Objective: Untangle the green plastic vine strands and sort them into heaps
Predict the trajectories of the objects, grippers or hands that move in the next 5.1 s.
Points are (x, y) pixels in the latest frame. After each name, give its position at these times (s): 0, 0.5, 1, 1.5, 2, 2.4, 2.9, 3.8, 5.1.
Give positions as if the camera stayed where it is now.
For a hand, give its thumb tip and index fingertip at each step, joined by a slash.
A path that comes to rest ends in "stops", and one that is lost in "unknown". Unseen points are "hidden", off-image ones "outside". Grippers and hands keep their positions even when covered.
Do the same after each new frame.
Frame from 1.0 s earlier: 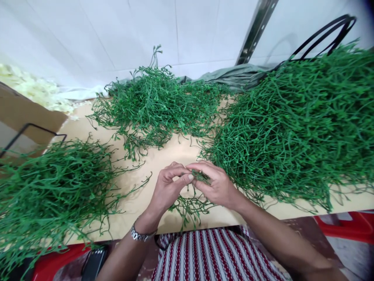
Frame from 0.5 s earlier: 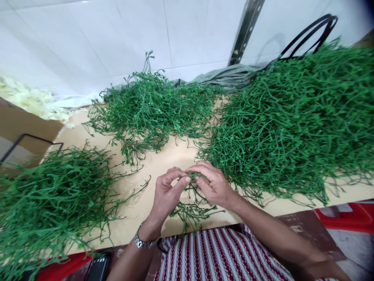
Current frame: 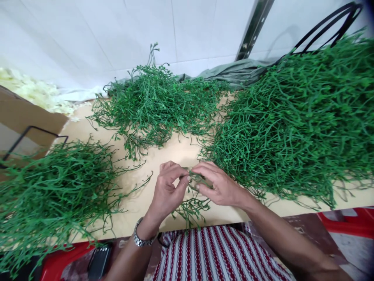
left hand: (189, 175)/(192, 181) (190, 183)/(192, 193) (196, 192)/(192, 198) (198, 193)/(197, 196) (189, 181)/(192, 179) (195, 188)/(193, 191) (193, 186)/(192, 190) (189, 191)/(191, 199) (189, 188)/(189, 190)
right hand: (197, 185)/(190, 175) (198, 183)/(195, 185) (199, 189)/(197, 193) (202, 187)/(200, 192) (201, 184)/(197, 186) (198, 185)/(194, 187) (197, 182)/(195, 187) (195, 193)/(201, 197) (199, 186)/(194, 187)

